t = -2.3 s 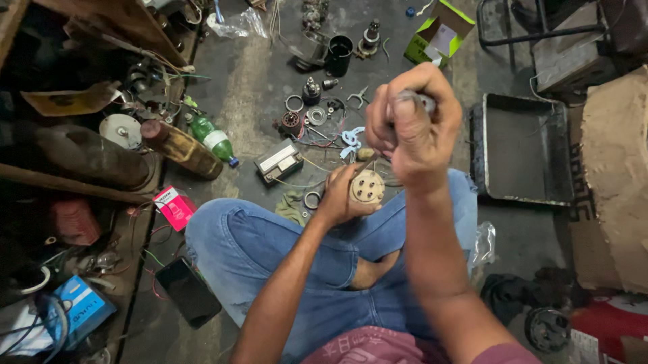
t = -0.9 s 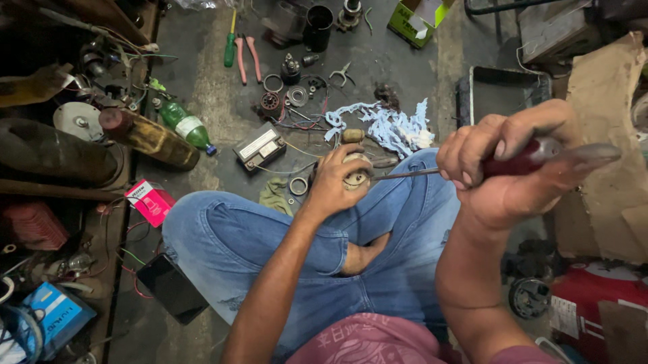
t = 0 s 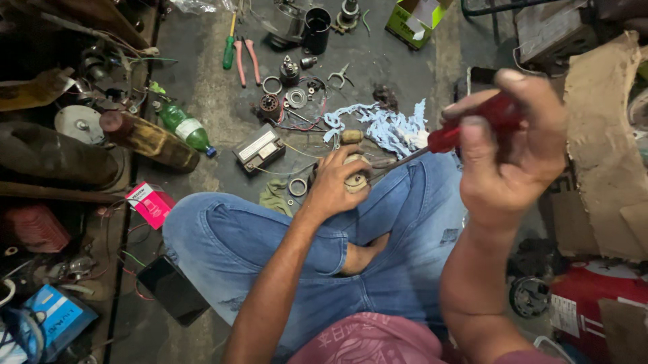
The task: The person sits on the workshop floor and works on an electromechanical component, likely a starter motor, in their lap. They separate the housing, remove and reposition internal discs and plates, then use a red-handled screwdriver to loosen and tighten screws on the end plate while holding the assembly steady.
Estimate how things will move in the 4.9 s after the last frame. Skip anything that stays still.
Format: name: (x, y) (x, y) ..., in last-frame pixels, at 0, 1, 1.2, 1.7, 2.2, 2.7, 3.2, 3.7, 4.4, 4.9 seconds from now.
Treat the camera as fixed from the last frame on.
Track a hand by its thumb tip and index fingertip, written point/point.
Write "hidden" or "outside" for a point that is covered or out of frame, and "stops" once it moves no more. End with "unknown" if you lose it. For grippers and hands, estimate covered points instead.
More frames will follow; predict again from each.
red-handled screwdriver: (446, 139) (450, 147) (450, 149) (451, 155) (450, 151) (449, 146) (451, 148) (447, 147) (438, 149) (443, 161)
left hand: (367, 191)/(368, 170) (367, 191)/(367, 166) (367, 190)/(363, 148) stops
right hand: (471, 122)/(512, 86) (465, 124)/(484, 88) (483, 116)/(496, 89) (469, 133)/(498, 103) (502, 128)/(495, 92) (484, 133)/(488, 90) (484, 128)/(488, 100) (470, 141)/(487, 99) (505, 108)/(484, 112) (481, 147)/(450, 153)

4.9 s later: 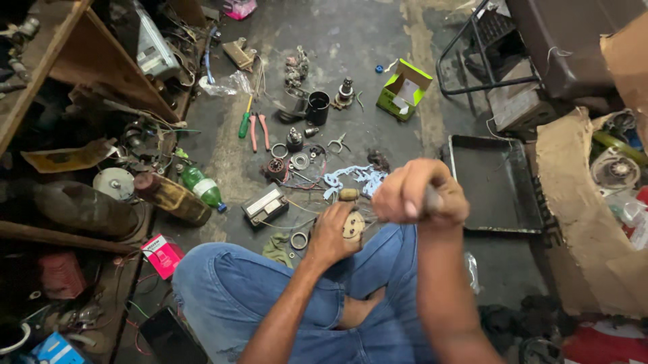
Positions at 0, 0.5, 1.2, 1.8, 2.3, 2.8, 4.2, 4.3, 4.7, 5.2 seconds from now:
red-handled screwdriver: (405, 209) (414, 197) (410, 195) (425, 204) (420, 194) (414, 195) (433, 186) (432, 185) (432, 184) (421, 201)
right hand: (431, 198)/(411, 203) (447, 186)/(425, 201) (432, 174)/(416, 193) (469, 182)/(427, 216) (481, 174)/(416, 199) (486, 180)/(415, 193) (534, 185)/(447, 187) (534, 181)/(445, 187) (525, 181)/(444, 188) (503, 180)/(426, 206)

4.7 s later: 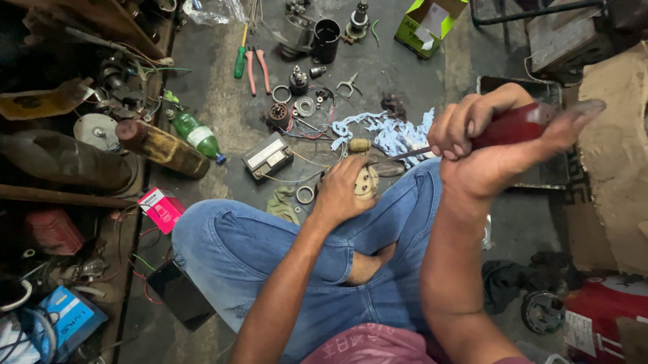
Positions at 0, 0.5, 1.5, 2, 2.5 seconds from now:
red-handled screwdriver: (468, 139) (455, 160) (426, 120) (431, 129) (423, 130)
right hand: (588, 136)/(485, 145) (570, 138)/(460, 166) (499, 66)/(465, 60) (496, 88)/(462, 91) (473, 90)/(437, 113)

